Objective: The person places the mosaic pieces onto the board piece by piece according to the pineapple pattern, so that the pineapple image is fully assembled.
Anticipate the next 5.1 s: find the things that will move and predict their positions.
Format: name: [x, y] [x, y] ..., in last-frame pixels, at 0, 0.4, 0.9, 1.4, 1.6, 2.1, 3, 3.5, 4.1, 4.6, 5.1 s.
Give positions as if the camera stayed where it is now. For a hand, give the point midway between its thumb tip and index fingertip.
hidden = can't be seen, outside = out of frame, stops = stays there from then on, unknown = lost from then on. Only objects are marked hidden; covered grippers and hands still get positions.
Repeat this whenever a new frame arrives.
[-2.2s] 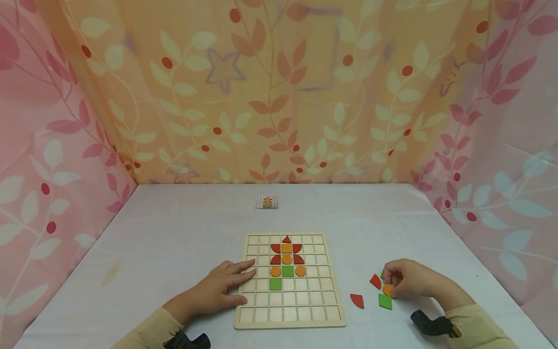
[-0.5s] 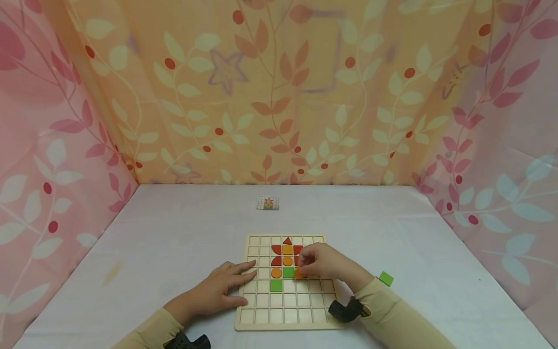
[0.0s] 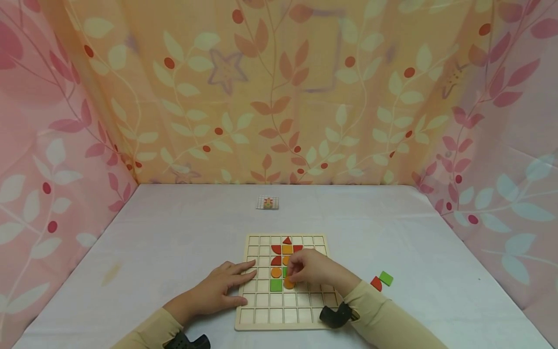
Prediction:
green square mosaic piece: [386, 278] [386, 278] [386, 278] [386, 278] [386, 278] [386, 278] [385, 278] [369, 264] [327, 271] [310, 279] [302, 285]
right hand: [288, 280] [288, 284] [291, 283] [322, 263] [337, 263] [373, 269] [386, 280] [370, 270] [325, 269] [309, 277] [302, 283]

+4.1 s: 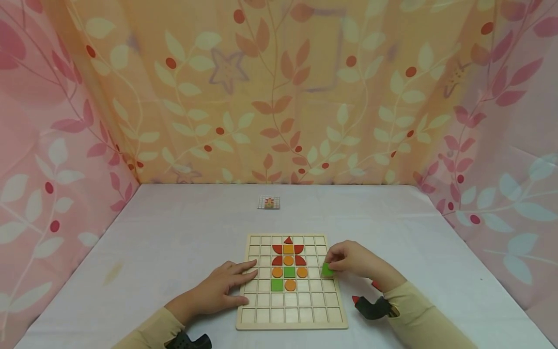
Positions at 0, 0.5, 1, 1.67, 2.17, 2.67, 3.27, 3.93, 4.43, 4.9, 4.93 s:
green square mosaic piece: [328, 270] [311, 279] [303, 285] stops
red quarter-circle mosaic piece: [357, 299] [357, 299] [357, 299] [357, 299] [357, 299] [357, 299] [358, 302] [334, 282] [295, 286] [278, 293] [278, 294]
right hand: [327, 269] [310, 277] [304, 283] [305, 285] [313, 278] [346, 283] [360, 306] [332, 282] [295, 285] [278, 291] [278, 292]

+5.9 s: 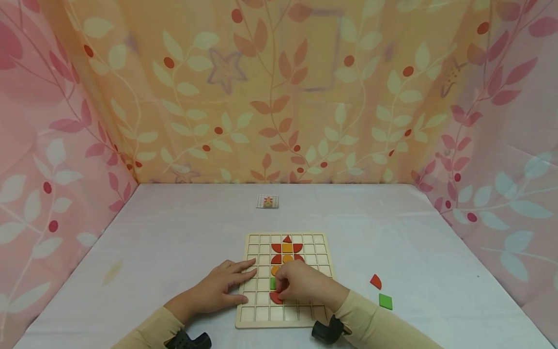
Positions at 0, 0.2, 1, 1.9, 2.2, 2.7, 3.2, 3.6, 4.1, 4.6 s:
green square mosaic piece: [385, 302] [385, 302] [385, 302] [385, 302] [385, 302] [382, 299] [373, 290] [340, 272] [300, 284] [290, 296]
right hand: [276, 299] [272, 300] [285, 287] [364, 286] [378, 295] [382, 302] [373, 288] [340, 271] [301, 282] [289, 294]

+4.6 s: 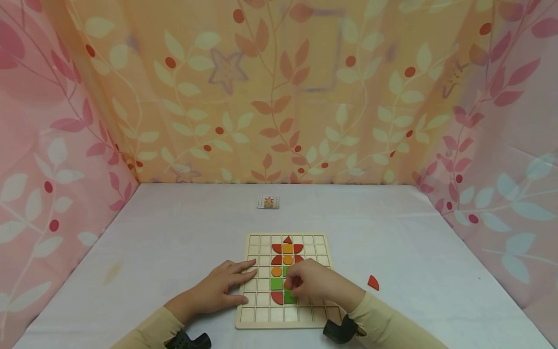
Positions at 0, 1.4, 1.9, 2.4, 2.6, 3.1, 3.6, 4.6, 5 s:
red quarter-circle mosaic piece: [373, 283] [373, 283] [373, 283] [376, 287] [376, 288] [367, 283] [331, 274] [305, 299] [304, 298]
right hand: [289, 295] [332, 266] [366, 269] [372, 283] [372, 285] [363, 280] [327, 276] [304, 296] [306, 298]

